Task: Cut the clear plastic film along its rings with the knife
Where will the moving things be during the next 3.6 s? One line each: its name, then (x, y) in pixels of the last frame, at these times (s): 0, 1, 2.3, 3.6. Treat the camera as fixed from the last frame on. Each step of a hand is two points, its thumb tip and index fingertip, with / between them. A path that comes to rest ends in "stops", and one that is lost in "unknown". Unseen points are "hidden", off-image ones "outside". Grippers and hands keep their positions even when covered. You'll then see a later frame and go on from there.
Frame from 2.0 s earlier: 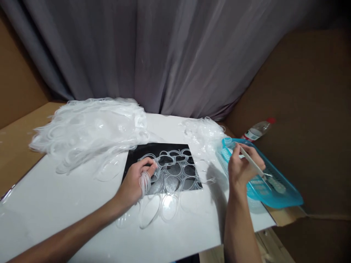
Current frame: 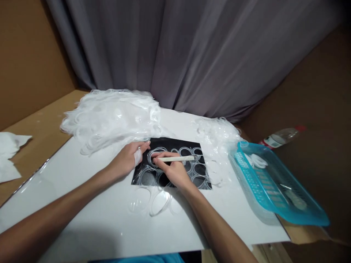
bunch of white plastic rings: (138, 156) (142, 163) (143, 168) (145, 172)
left hand: (152, 145)/(148, 156) (153, 155)/(150, 160) (158, 155)/(149, 165) (158, 158)/(150, 167)

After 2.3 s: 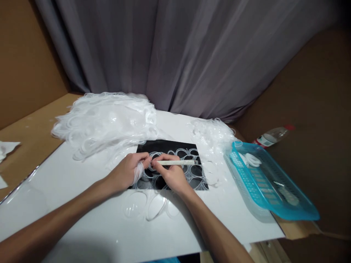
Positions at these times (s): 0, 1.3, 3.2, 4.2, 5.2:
slim white craft knife: (175, 162) (175, 167) (228, 166) (217, 148) (219, 151)
bunch of white plastic rings: (139, 172) (140, 175) (135, 177) (119, 167) (200, 148)
clear plastic film sheet with rings: (165, 177) (165, 177) (163, 180) (169, 173) (174, 171)
left hand: (153, 158)/(144, 169) (153, 161)/(146, 170) (151, 158)/(153, 147) (126, 138)/(125, 129) (218, 134)/(214, 142)
right hand: (153, 161)/(153, 166) (153, 161)/(152, 167) (192, 156)/(191, 162) (202, 143)/(204, 146) (212, 153)/(212, 152)

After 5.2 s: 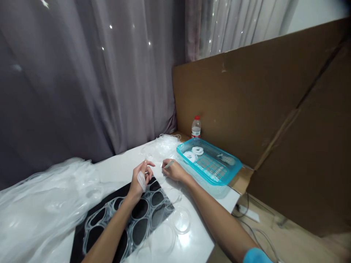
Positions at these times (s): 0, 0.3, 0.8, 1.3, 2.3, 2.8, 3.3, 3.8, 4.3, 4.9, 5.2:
bunch of white plastic rings: (141, 180) (144, 183) (147, 184) (145, 184) (146, 185) (147, 184) (146, 184) (148, 185) (147, 184) (143, 181) (143, 181)
clear plastic film sheet with rings: (138, 219) (138, 225) (137, 226) stops
left hand: (147, 158)/(153, 164) (150, 166)/(153, 169) (155, 168)/(157, 170) (151, 168)/(151, 171) (154, 169)/(153, 172) (154, 169)/(153, 173) (154, 171)/(153, 173) (155, 172)/(153, 175) (154, 171)/(152, 173) (148, 170)/(146, 173) (147, 170)/(146, 174)
right hand: (165, 170)/(164, 170) (163, 164)/(164, 165) (158, 162)/(160, 164) (155, 164)/(157, 168) (152, 167)/(156, 168) (152, 167)/(156, 168) (152, 168)/(157, 168) (152, 170)/(154, 173) (158, 165)/(160, 168) (152, 168)/(157, 170) (152, 170)/(156, 171)

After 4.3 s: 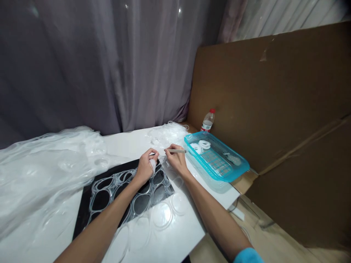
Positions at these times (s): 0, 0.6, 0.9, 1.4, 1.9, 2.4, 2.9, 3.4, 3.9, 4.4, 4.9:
right hand: (165, 150)/(167, 153) (160, 151)/(164, 154) (159, 153)/(163, 155) (158, 155)/(162, 156) (158, 155)/(162, 157) (158, 157)/(161, 159) (155, 160)/(159, 161) stops

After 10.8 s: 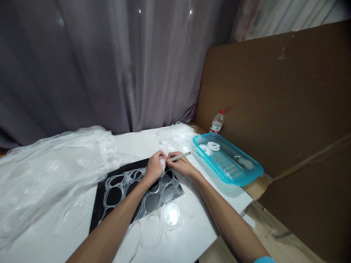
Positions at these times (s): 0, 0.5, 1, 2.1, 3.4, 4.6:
right hand: (167, 163)/(168, 165) (167, 162)/(168, 165) (167, 162)/(168, 165) (167, 162)/(168, 165) (167, 161)/(168, 164) (167, 155)/(169, 158)

